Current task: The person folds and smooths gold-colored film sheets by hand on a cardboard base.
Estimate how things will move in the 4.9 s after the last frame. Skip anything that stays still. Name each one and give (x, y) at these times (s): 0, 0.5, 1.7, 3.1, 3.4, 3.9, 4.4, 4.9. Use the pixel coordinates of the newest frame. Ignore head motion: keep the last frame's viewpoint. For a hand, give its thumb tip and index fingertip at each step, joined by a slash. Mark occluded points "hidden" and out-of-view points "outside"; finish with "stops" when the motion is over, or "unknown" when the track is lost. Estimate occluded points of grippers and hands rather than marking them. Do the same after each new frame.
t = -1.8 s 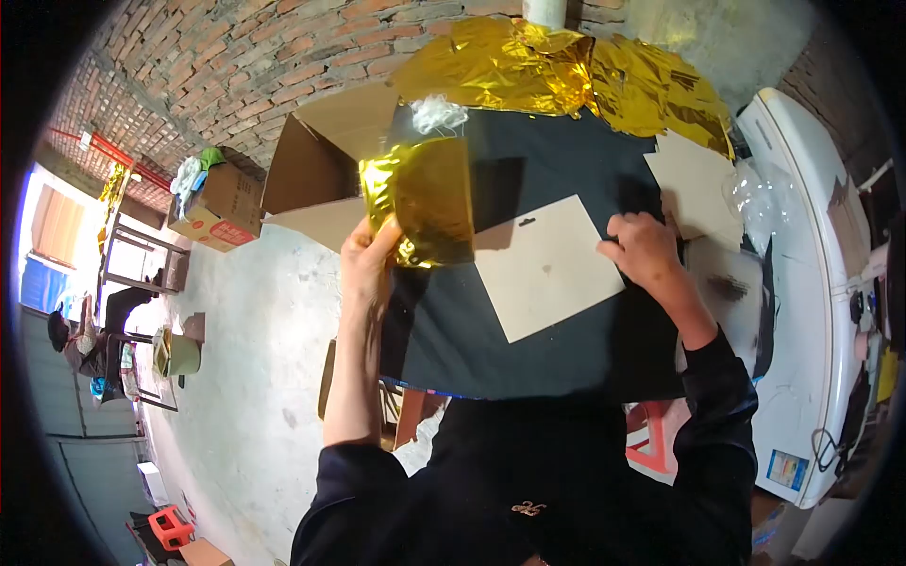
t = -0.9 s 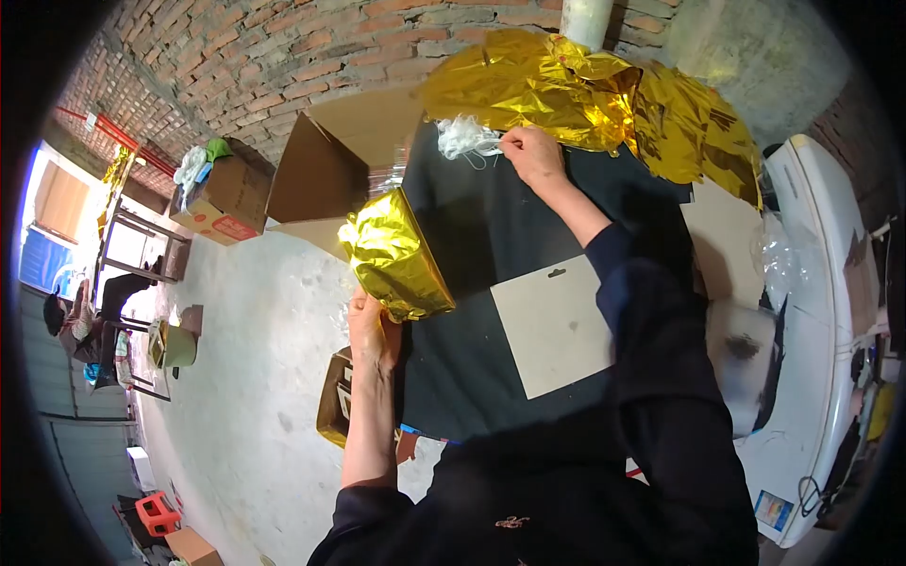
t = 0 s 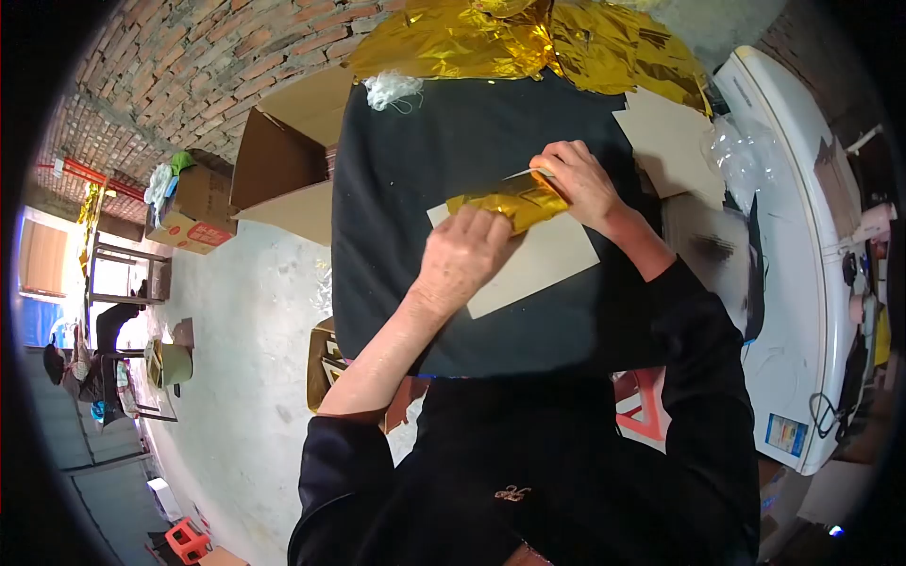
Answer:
folded gold foil sheet: (510, 202) (515, 229) (520, 236) (519, 240) stops
left hand: (499, 237)/(496, 227) (504, 268)/(506, 259) (526, 282)/(530, 233) (535, 233)/(542, 193) (539, 235)/(547, 198) (547, 239)/(549, 204) (548, 245)/(552, 204) (536, 236)/(550, 201)
right hand: (549, 180)/(537, 165) (559, 192)/(547, 177) (572, 268)/(565, 234) (581, 262)/(567, 237) (574, 265)/(562, 237) (576, 274)/(563, 243) (591, 264)/(577, 239) (558, 280)/(555, 239)

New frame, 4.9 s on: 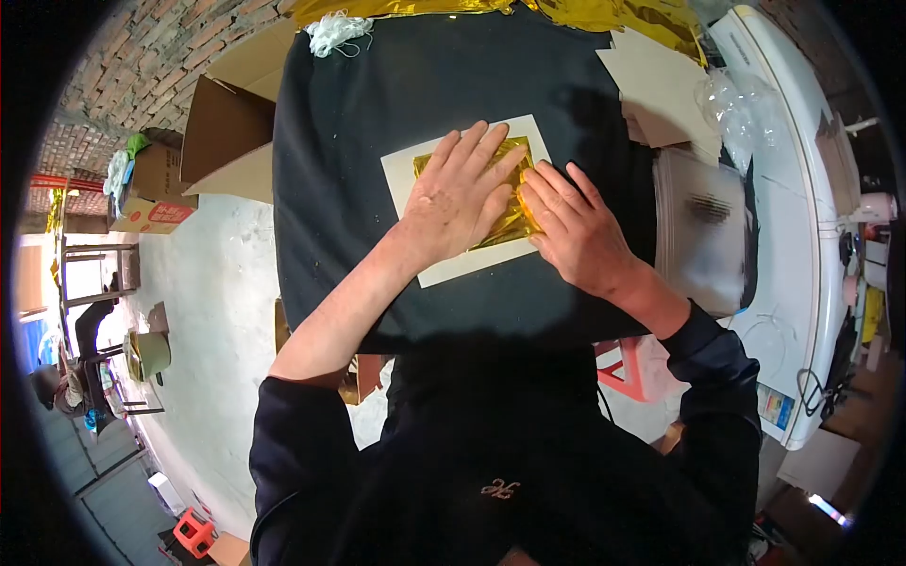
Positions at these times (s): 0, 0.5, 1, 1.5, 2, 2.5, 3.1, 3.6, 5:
left hand: (506, 188)/(522, 147) (506, 189)/(512, 140) (422, 190)/(437, 150) (412, 224)/(410, 184) (421, 230)/(417, 190) (429, 232)/(425, 198) (404, 190)/(422, 164) (408, 190)/(427, 171) (423, 236)/(432, 216)
right hand: (533, 238)/(529, 191) (471, 170)/(495, 112) (480, 166)/(491, 122) (451, 193)/(447, 140) (443, 209)/(439, 151) (448, 221)/(438, 161) (447, 226)/(439, 161) (448, 224)/(443, 167) (448, 245)/(434, 167)

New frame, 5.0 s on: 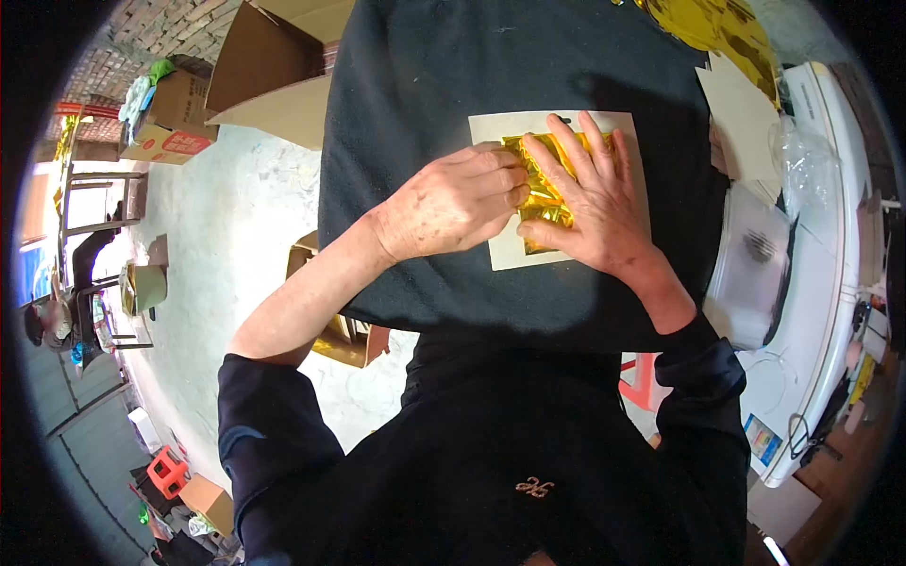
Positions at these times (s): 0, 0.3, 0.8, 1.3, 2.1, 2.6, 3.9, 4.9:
left hand: (505, 214)/(520, 194) (501, 183)/(513, 153) (510, 233)/(512, 179) (511, 244)/(515, 186) (506, 232)/(518, 188) (498, 226)/(508, 179) (512, 205)/(509, 160) (507, 145)/(495, 136)
right hand: (524, 227)/(529, 141) (528, 244)/(532, 140) (527, 244)/(530, 139) (517, 250)/(528, 142) (520, 244)/(515, 153) (527, 238)/(517, 150) (517, 247)/(510, 160) (515, 246)/(511, 162)

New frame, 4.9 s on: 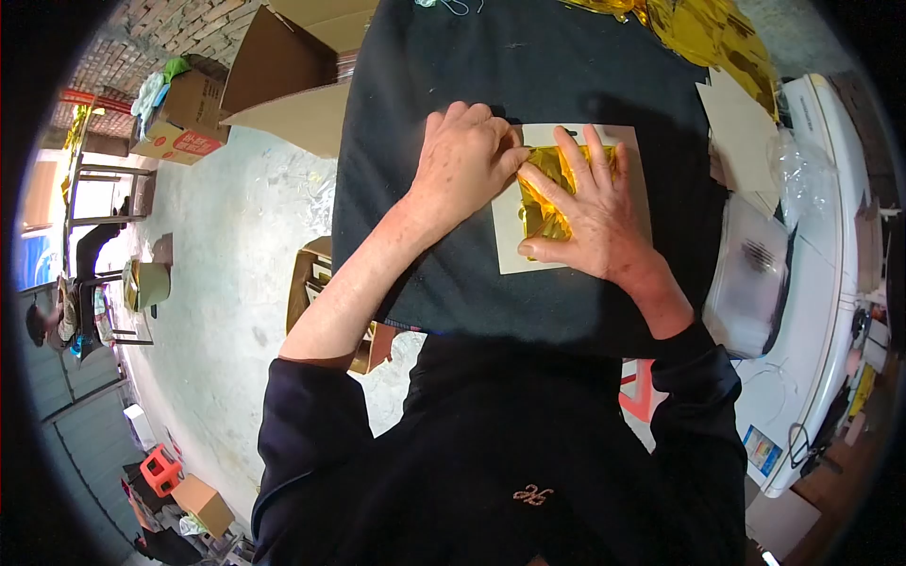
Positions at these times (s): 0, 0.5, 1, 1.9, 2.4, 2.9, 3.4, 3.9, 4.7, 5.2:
left hand: (517, 154)/(505, 146) (515, 151)/(506, 134) (529, 147)/(533, 136) (535, 153)/(544, 139) (537, 175)/(551, 144) (538, 192)/(553, 168) (537, 195)/(549, 167) (515, 171)/(536, 131) (506, 209)/(531, 193) (512, 204)/(533, 195)
right hand: (522, 252)/(520, 171) (529, 247)/(523, 170) (521, 255)/(521, 174) (520, 258)/(525, 169) (541, 220)/(564, 146) (612, 167)/(607, 136) (563, 199)/(566, 148) (532, 235)/(533, 175) (535, 236)/(537, 180) (533, 238)/(540, 186)

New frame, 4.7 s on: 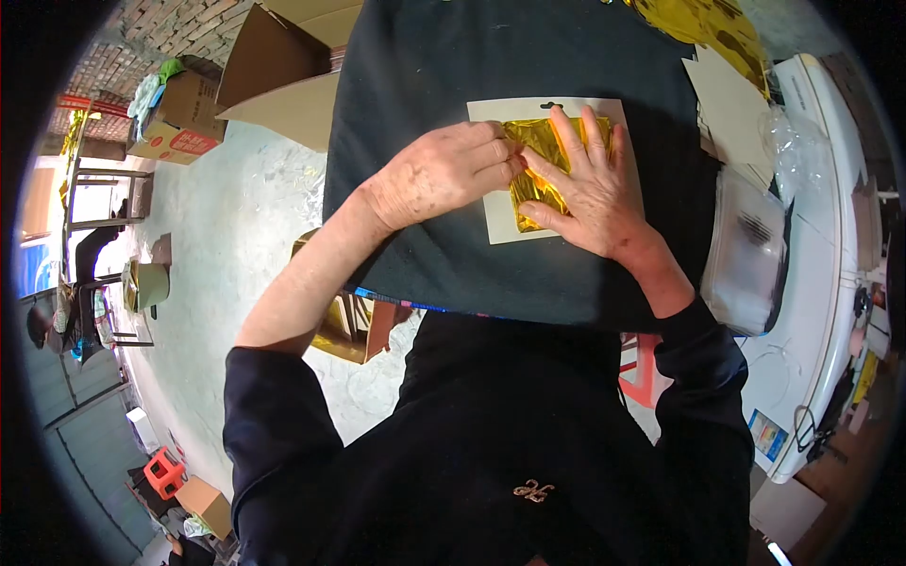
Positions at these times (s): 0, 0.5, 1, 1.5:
left hand: (493, 180)/(517, 162) (499, 175)/(519, 165) (483, 210)/(498, 176) (495, 236)/(510, 184)

